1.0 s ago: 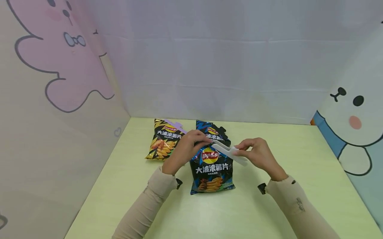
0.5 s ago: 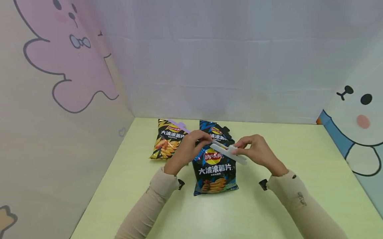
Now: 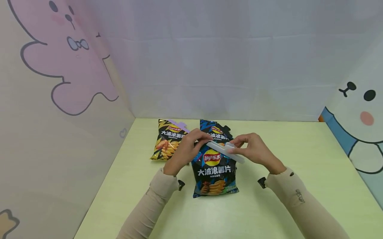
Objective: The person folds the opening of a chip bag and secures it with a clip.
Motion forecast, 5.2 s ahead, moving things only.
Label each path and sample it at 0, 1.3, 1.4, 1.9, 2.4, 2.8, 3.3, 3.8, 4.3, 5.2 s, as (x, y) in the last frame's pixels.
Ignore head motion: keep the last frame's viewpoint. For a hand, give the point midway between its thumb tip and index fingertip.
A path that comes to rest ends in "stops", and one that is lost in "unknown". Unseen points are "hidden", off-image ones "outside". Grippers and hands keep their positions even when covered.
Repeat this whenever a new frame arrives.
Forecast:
blue and black Lay's chip bag: (214, 171) (213, 170) (214, 170) (213, 169) (214, 170) (212, 165) (216, 154) (226, 144) (236, 137) (255, 136)
white bag clip: (226, 151) (226, 149) (226, 149) (226, 149) (227, 149) (224, 144) (229, 133) (241, 122) (251, 118) (269, 119)
left hand: (209, 140) (199, 166) (201, 168) (206, 172) (206, 171) (202, 166) (207, 157) (217, 148) (224, 142) (245, 141)
right hand: (228, 149) (226, 146) (226, 147) (227, 147) (228, 147) (235, 150) (235, 151) (236, 152) (244, 147) (263, 143)

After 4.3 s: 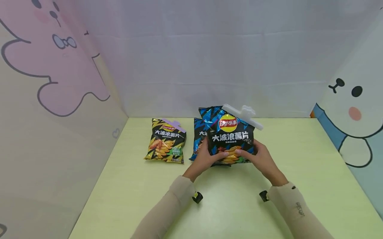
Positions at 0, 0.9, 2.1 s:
blue and black Lay's chip bag: (230, 135) (248, 134) (255, 142)
white bag clip: (244, 116) (262, 117) (265, 127)
left hand: (218, 140) (239, 139) (249, 150)
right hand: (238, 145) (257, 140) (265, 147)

